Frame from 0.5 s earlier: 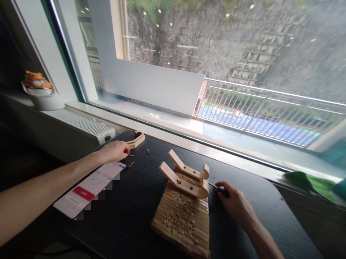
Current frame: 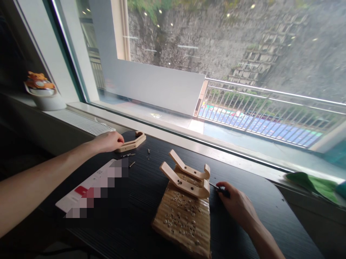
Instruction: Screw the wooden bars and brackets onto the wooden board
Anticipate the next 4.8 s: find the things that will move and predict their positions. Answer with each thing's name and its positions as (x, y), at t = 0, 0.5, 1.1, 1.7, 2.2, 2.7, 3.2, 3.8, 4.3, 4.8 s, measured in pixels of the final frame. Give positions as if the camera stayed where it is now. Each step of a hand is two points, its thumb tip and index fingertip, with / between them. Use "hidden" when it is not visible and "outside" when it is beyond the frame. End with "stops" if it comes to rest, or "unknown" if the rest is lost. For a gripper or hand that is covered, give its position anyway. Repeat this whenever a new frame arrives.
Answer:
left hand: (124, 145)/(123, 146) (130, 149)/(127, 151) (140, 157)/(138, 157) (173, 149)/(173, 151) (181, 175)/(183, 179) (183, 171)/(188, 176) (187, 175)/(185, 182) (181, 173)/(181, 178) (183, 175)/(184, 180) (183, 175)/(184, 181)

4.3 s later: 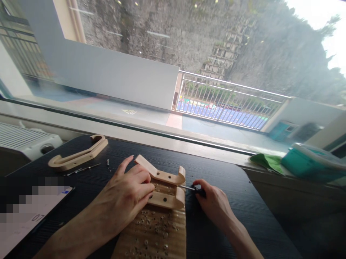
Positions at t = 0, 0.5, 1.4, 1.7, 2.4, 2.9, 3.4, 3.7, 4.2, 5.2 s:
black-handled screwdriver: (196, 189) (196, 190) (203, 186) (173, 196) (162, 194) (154, 193) (152, 188) (149, 189) (147, 188) (149, 185)
left hand: (150, 190)/(152, 197) (150, 191)/(152, 197) (149, 194)/(150, 200) (148, 194)/(149, 201) (148, 195)/(151, 200) (148, 196)/(149, 204) stops
right hand: (200, 193)/(194, 186) (200, 193)/(194, 186) (207, 193)/(201, 189) (180, 198)/(170, 197) (172, 195)/(165, 203) (164, 191)/(159, 206) (161, 188)/(154, 195) (157, 185)/(157, 188) (155, 186)/(153, 187) (157, 190)/(150, 194)

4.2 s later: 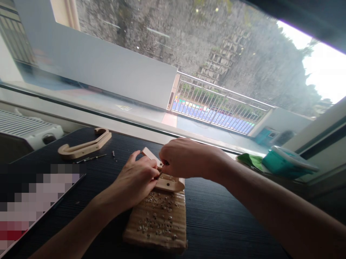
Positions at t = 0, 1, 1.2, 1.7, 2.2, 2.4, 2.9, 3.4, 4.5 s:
black-handled screwdriver: (162, 169) (164, 166) (163, 164) (163, 162) (162, 163) (164, 164) (164, 165) (164, 165) (167, 154)
right hand: (169, 167)/(166, 169) (171, 169)/(164, 174) (165, 168)/(161, 172) (166, 163)/(164, 168) (165, 163)/(165, 167) (166, 164)/(166, 169) (173, 169)/(167, 171) (171, 168)/(164, 170) (165, 158)/(159, 151)

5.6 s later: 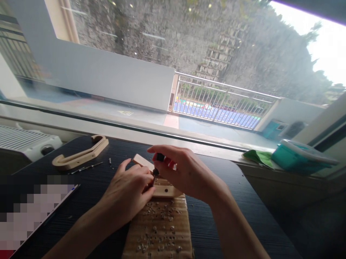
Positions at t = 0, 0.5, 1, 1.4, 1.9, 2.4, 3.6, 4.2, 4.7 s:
right hand: (157, 165)/(147, 153) (153, 165)/(143, 151) (152, 168)/(143, 158) (154, 169)/(147, 157) (152, 169)/(145, 157) (152, 169)/(150, 157) (156, 165)/(146, 154) (151, 166)/(144, 154) (156, 167)/(143, 158)

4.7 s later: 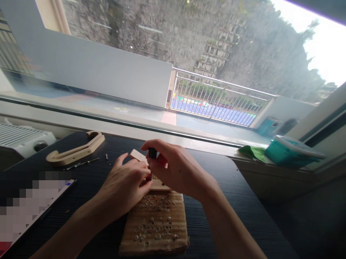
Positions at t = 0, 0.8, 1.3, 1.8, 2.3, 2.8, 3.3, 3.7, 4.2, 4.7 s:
right hand: (153, 160)/(139, 152) (148, 159)/(143, 150) (147, 159)/(144, 150) (146, 159)/(139, 148) (146, 159)/(141, 147) (147, 161)/(139, 151) (150, 161)/(139, 149) (148, 160)/(141, 147) stops

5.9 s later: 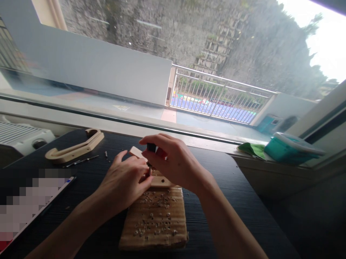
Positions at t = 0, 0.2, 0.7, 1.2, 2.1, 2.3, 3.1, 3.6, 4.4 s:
right hand: (146, 154)/(138, 146) (146, 155)/(139, 143) (146, 155)/(138, 142) (142, 157)/(138, 144) (142, 154)/(140, 147) (146, 156)/(135, 144) (146, 156)/(141, 147) (147, 156)/(140, 146) (154, 154)/(141, 144)

